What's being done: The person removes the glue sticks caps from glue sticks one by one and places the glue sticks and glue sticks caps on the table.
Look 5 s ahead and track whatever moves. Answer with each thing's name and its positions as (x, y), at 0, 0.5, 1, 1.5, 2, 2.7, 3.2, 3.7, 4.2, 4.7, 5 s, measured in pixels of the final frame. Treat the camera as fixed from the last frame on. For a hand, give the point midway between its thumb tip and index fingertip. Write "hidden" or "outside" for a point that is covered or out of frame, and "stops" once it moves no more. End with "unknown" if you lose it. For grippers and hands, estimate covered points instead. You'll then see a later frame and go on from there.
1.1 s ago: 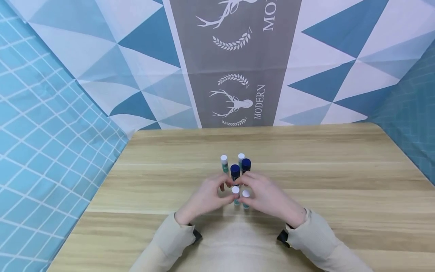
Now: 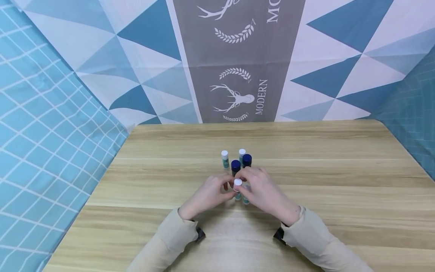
small teal glue stick: (238, 194) (237, 193) (236, 190) (235, 189) (232, 186) (232, 184) (232, 185) (232, 185) (233, 185) (233, 185) (233, 182)
small white cap: (238, 183) (241, 177) (251, 169) (270, 159) (281, 156) (286, 161) (285, 165) (285, 166) stops
left hand: (234, 191) (233, 191) (232, 190) (232, 189) (229, 185) (228, 182) (227, 185) (227, 185) (227, 187) (227, 190) (226, 194)
right hand: (231, 187) (234, 180) (243, 169) (264, 160) (277, 155) (281, 159) (281, 166) stops

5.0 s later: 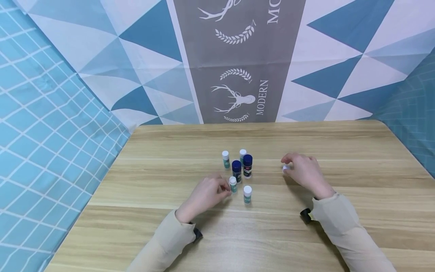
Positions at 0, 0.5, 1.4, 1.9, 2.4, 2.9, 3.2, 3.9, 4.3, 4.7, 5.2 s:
small teal glue stick: (247, 196) (247, 196) (249, 202) stops
small white cap: (247, 189) (247, 189) (249, 194) (249, 194) (249, 194) (250, 194) (250, 195) (249, 198) (250, 194) (255, 190) (263, 185)
left hand: (227, 194) (235, 199) (244, 201) (245, 201) (244, 201) (245, 203) (245, 204) (244, 206) stops
right hand: (281, 166) (264, 173) (242, 198) (240, 198) (241, 198) (242, 198) (242, 200) (242, 202) (244, 199) (248, 193) (256, 187)

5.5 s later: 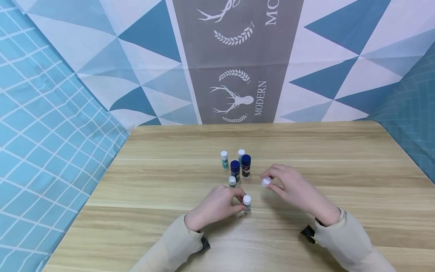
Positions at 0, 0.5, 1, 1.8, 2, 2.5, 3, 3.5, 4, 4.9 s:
small white cap: (266, 181) (273, 177) (276, 177) (279, 182) stops
left hand: (243, 207) (241, 205) (232, 199) (216, 180) (214, 174) (216, 166) (222, 168) (227, 174) (231, 174) (232, 175)
right hand: (260, 183) (268, 179) (272, 178) (275, 186) (277, 186) (278, 184) (267, 172) (244, 164) (236, 163) (231, 169)

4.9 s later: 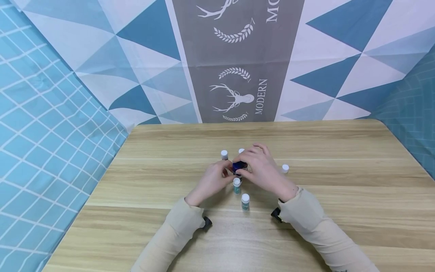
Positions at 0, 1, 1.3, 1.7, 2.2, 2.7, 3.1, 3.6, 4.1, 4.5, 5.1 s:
large dark blue glue stick: (237, 174) (237, 174) (236, 173) (235, 170) (233, 170) (229, 171) (226, 172) (223, 174) stops
dark blue cap: (237, 165) (237, 165) (236, 164) (239, 164) (249, 160) (266, 151) (272, 150) (274, 154) (271, 161) (269, 169) (267, 174)
left hand: (232, 175) (233, 175) (233, 175) (232, 174) (230, 174) (225, 174) (223, 175) (220, 176) (219, 177) (214, 175) (210, 171)
right hand: (232, 168) (232, 167) (232, 167) (234, 165) (244, 161) (262, 152) (268, 149) (267, 154) (264, 161) (263, 169) (261, 177)

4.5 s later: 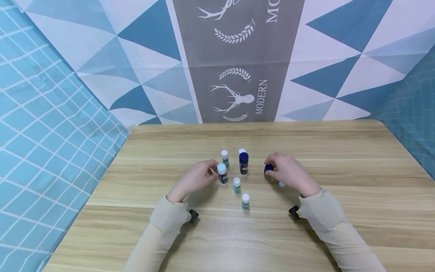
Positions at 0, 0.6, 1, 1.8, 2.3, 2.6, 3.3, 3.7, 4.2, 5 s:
dark blue cap: (243, 156) (243, 156) (243, 156) (243, 156) (244, 157) (244, 157) (245, 160) (246, 159) (251, 155) (266, 147)
left hand: (215, 175) (210, 171) (209, 168) (228, 160) (237, 163) (237, 165) (239, 168) (240, 168) (241, 168) (237, 162)
right hand: (263, 169) (262, 177) (262, 176) (251, 150) (241, 155) (240, 158) (241, 161) (242, 160) (246, 155) (262, 146)

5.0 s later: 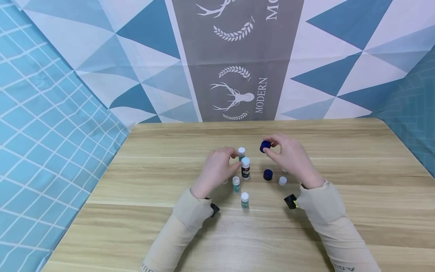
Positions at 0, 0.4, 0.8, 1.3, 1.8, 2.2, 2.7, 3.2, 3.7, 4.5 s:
dark blue cap: (265, 146) (268, 147) (268, 153) (264, 160) (262, 164) (262, 164) (262, 165) (262, 167) hidden hidden
left hand: (237, 161) (232, 156) (226, 152) (219, 148) (215, 149) (214, 150) (215, 155) (218, 160) (223, 162) (222, 159)
right hand: (261, 145) (264, 146) (263, 152) (260, 159) (259, 163) (258, 164) (258, 163) (246, 148) (225, 151) (221, 151)

